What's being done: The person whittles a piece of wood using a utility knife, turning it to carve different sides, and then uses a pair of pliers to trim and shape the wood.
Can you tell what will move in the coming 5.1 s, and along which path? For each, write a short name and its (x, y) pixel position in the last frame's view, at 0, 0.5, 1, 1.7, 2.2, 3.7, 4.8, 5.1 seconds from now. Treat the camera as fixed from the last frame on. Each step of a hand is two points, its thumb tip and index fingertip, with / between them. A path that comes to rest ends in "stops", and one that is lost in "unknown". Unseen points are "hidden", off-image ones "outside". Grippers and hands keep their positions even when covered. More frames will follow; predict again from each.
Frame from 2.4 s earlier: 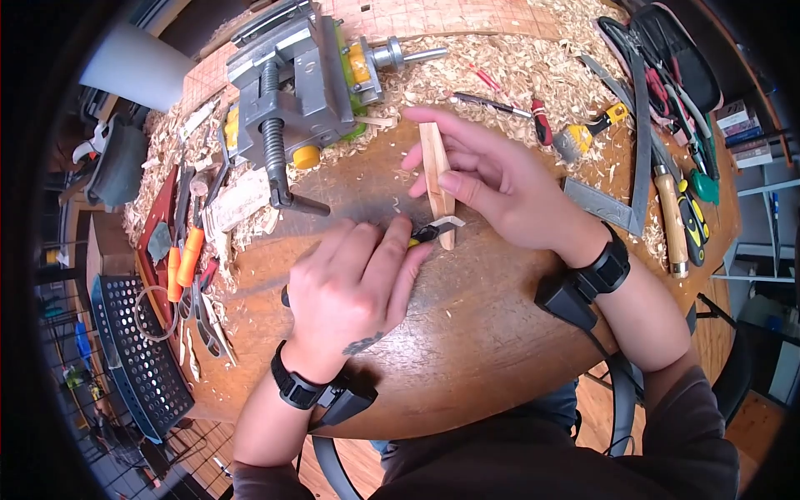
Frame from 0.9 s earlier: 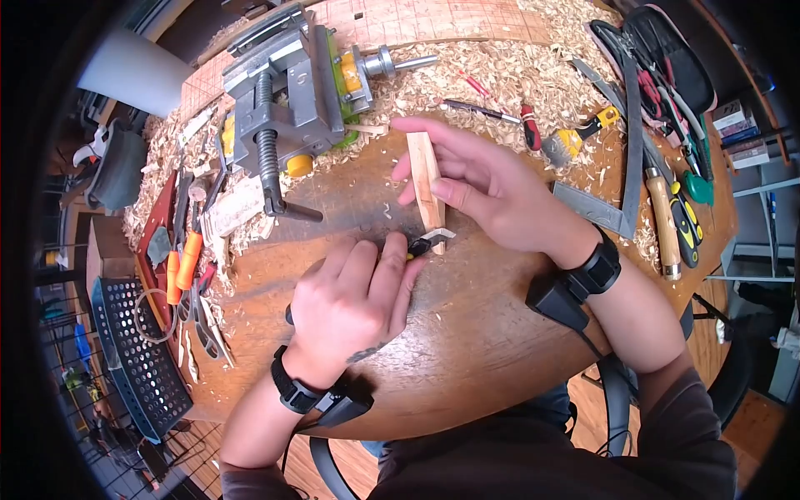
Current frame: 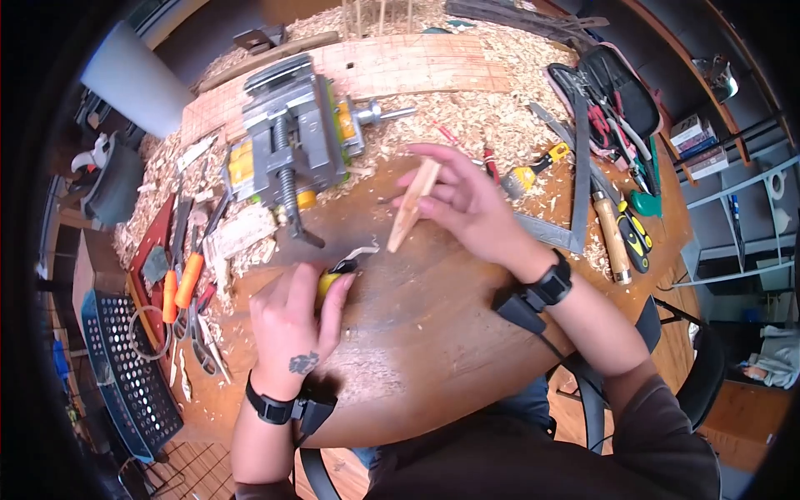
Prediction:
small tapered piece of wood: (414, 205) (463, 319) (456, 242) (427, 178) (429, 182) (401, 261) (412, 269) (400, 264)
yellow and black utility knife: (330, 280) (330, 287) (324, 285) (340, 282) (352, 307) (354, 297) (353, 298) (360, 302)
left hand: (338, 279)/(320, 273) (346, 284)/(323, 287) (340, 280)/(319, 282) (340, 290)/(335, 262) (360, 306)/(344, 292) (373, 305)/(349, 269) stops
right hand: (417, 205)/(407, 152) (462, 336)/(463, 314) (460, 266)/(466, 248) (438, 189)/(433, 172) (439, 183)/(410, 166) (386, 289)/(379, 260) (381, 287)/(392, 277) (384, 291)/(382, 270)

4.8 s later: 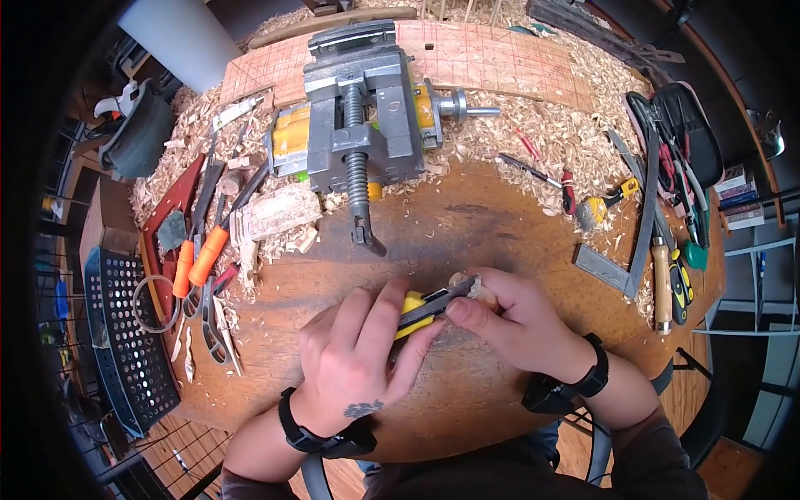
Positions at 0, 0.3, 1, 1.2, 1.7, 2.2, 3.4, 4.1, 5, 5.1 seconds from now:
small tapered piece of wood: (479, 295) (468, 287) (466, 297) (463, 291) (473, 304) (467, 302) (460, 299) (459, 292) (469, 300) (477, 304)
yellow and black utility knife: (408, 317) (415, 324) (409, 320) (420, 328) (415, 326) (419, 332) (403, 319) stops
left hand: (431, 324)/(402, 283) (432, 329)/(408, 284) (429, 327)/(400, 284) (429, 340)/(414, 294) (432, 337)/(406, 290) (434, 346)/(411, 295) (427, 327)/(401, 290) stops
right hand: (443, 311)/(452, 298) (448, 318)/(442, 289) (443, 328)/(446, 299) (446, 326)/(438, 292) (446, 326)/(434, 309) (447, 334)/(428, 307) (459, 307)/(433, 288) (448, 316)/(445, 296) (442, 322)/(439, 307) (441, 318)/(441, 307)

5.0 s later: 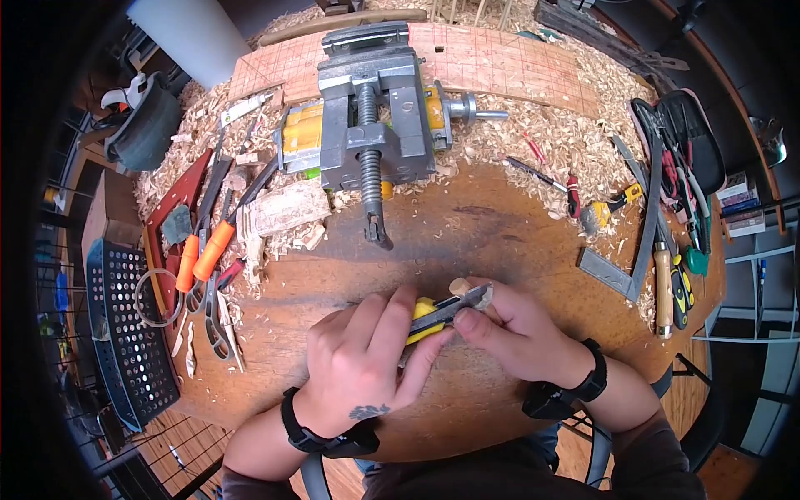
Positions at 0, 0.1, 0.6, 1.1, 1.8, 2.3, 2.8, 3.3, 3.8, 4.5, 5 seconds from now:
small tapered piece of wood: (476, 300) (483, 303) (464, 288) (473, 288) (467, 285) (479, 294) (471, 290) (474, 288) (469, 287) (471, 286) (477, 295)
yellow and black utility knife: (419, 321) (415, 321) (423, 322) (408, 315) (420, 320) (412, 319) (421, 323) (393, 308) (416, 314) (414, 315) (406, 313)
left hand: (439, 333)/(412, 290) (437, 330)/(409, 289) (437, 335)/(415, 294) (431, 324)/(402, 286) (433, 334)/(411, 293) (428, 329)/(403, 292) (436, 337)/(411, 297) (422, 312)/(388, 280) (434, 326)/(410, 290) (434, 325)/(406, 287) (432, 320)/(399, 285)
right hand: (449, 321)/(445, 307) (449, 317)/(448, 306) (459, 313)/(451, 292) (464, 307)/(468, 298) (462, 308)/(453, 289) (459, 310)/(461, 305) (463, 313)/(456, 295) (480, 286)/(446, 288) (481, 295)/(442, 282) (455, 302)/(470, 303) (482, 281)/(450, 298)

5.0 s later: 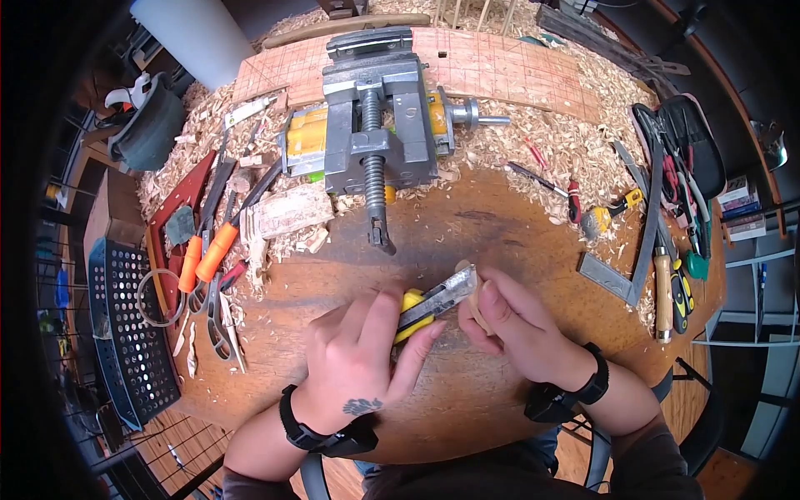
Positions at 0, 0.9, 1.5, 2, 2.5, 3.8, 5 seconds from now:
small tapered piece of wood: (478, 299) (474, 295) (485, 305) (478, 296) (477, 298) (504, 261) (467, 272)
yellow and black utility knife: (408, 316) (423, 325) (420, 327) (412, 319) (420, 326) (395, 302) (426, 318)
left hand: (434, 324)/(402, 288) (436, 341)/(413, 302) (440, 336)/(409, 298) (432, 330)/(404, 296) (432, 339)/(410, 299) (423, 312)/(394, 279) (440, 332)/(419, 293)
right hand: (483, 286)/(452, 302) (455, 323)/(447, 296) (457, 322)/(443, 321) (460, 325)/(445, 300) (450, 324)/(446, 301) (477, 284)/(464, 246) (470, 317)/(443, 263)

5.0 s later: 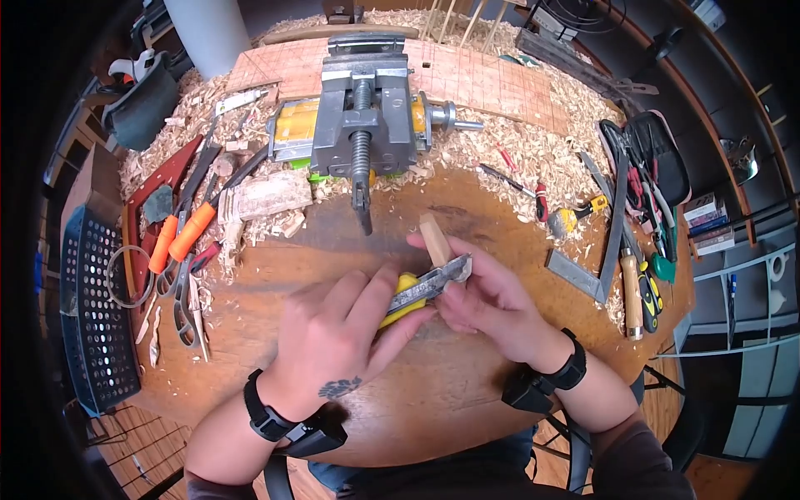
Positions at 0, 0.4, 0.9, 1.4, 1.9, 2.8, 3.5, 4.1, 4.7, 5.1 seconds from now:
small tapered piece of wood: (441, 254) (444, 255) (443, 257) (443, 254) (455, 265) (451, 264) (446, 263) (457, 269) (453, 271) (448, 267)
right hand: (444, 297)/(417, 247) (443, 292)/(417, 248) (439, 289)/(423, 268) (434, 283)/(420, 279) (432, 280)/(414, 290) (441, 284)/(420, 301) (444, 284)/(421, 279) (433, 281)/(429, 283) (436, 280)/(426, 273) (446, 276)/(428, 269)

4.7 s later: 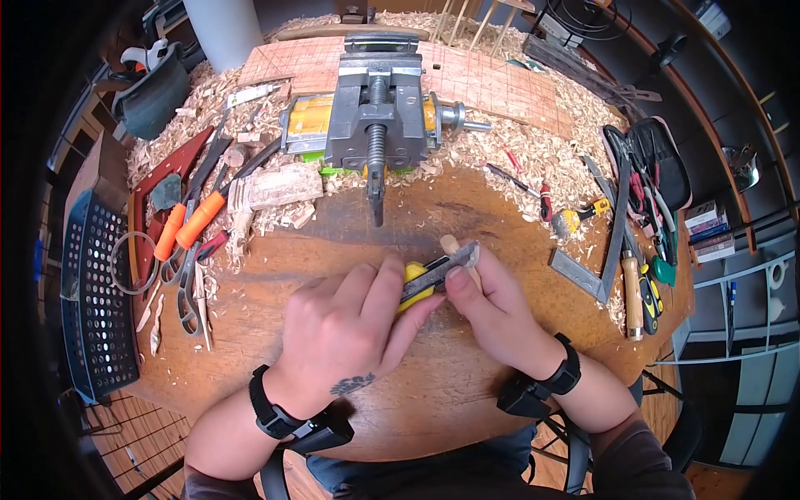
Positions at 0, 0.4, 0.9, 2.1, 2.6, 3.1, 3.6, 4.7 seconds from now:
right hand: (444, 272)/(433, 265) (454, 268)/(436, 262) (463, 277)/(432, 258) (445, 274)/(437, 273) (449, 284)/(428, 243) (448, 286)/(430, 247) (438, 286)/(437, 275) (441, 278)/(433, 277)

